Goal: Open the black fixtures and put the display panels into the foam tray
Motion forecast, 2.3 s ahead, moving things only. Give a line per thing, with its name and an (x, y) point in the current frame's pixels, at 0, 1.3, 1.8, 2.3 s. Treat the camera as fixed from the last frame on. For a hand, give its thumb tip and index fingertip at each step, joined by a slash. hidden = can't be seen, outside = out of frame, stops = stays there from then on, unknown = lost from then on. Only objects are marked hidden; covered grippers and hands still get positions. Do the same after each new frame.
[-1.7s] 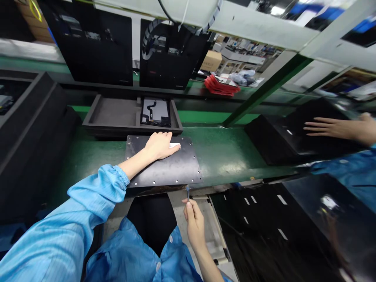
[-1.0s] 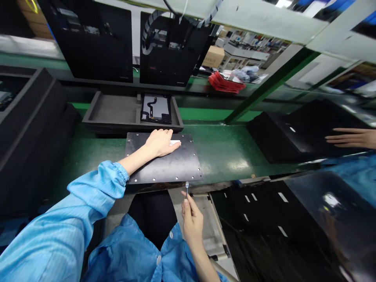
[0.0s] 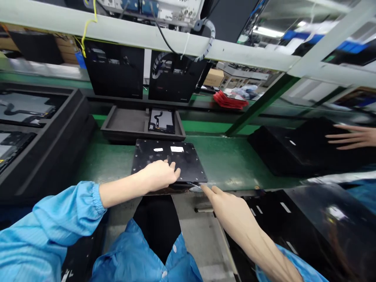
left hand: (167, 176)/(175, 169) (169, 173)/(179, 167) (172, 190)/(174, 171) (172, 189)/(174, 169)

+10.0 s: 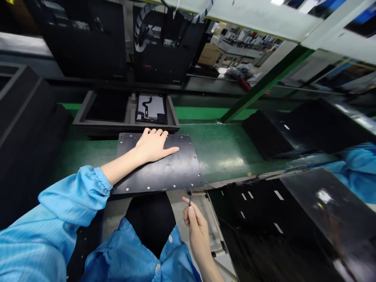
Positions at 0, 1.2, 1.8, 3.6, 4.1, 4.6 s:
small metal wrench: hidden (196, 194) hidden hidden (125, 92) hidden
plain black fixture: (157, 164) (157, 164) (161, 157) hidden hidden hidden
left hand: (178, 148)/(166, 134) (174, 183)/(178, 152) (166, 164)/(176, 157) (172, 196)/(170, 168) (168, 189)/(169, 166) (167, 187)/(167, 165)

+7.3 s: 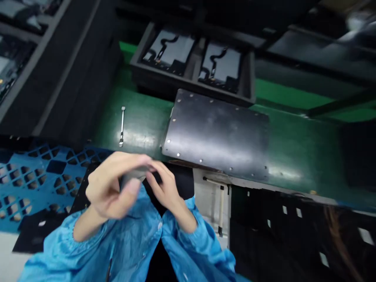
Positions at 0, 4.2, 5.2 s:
stack of black fixtures: hidden (333, 150) outside
left hand: (147, 188)/(154, 169) (311, 120)/(294, 113) (357, 141)/(328, 125)
right hand: (148, 177)/(145, 164) (366, 195)/(346, 188) (365, 183)/(350, 183)

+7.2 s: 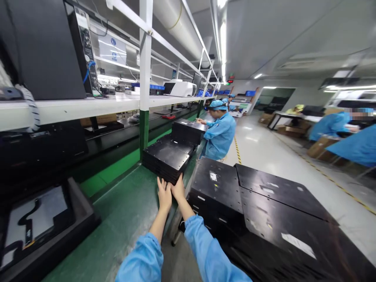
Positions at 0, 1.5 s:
left hand: (168, 185)/(158, 178) outside/(127, 270)
right hand: (169, 182)/(182, 174) (168, 183)/(179, 181)

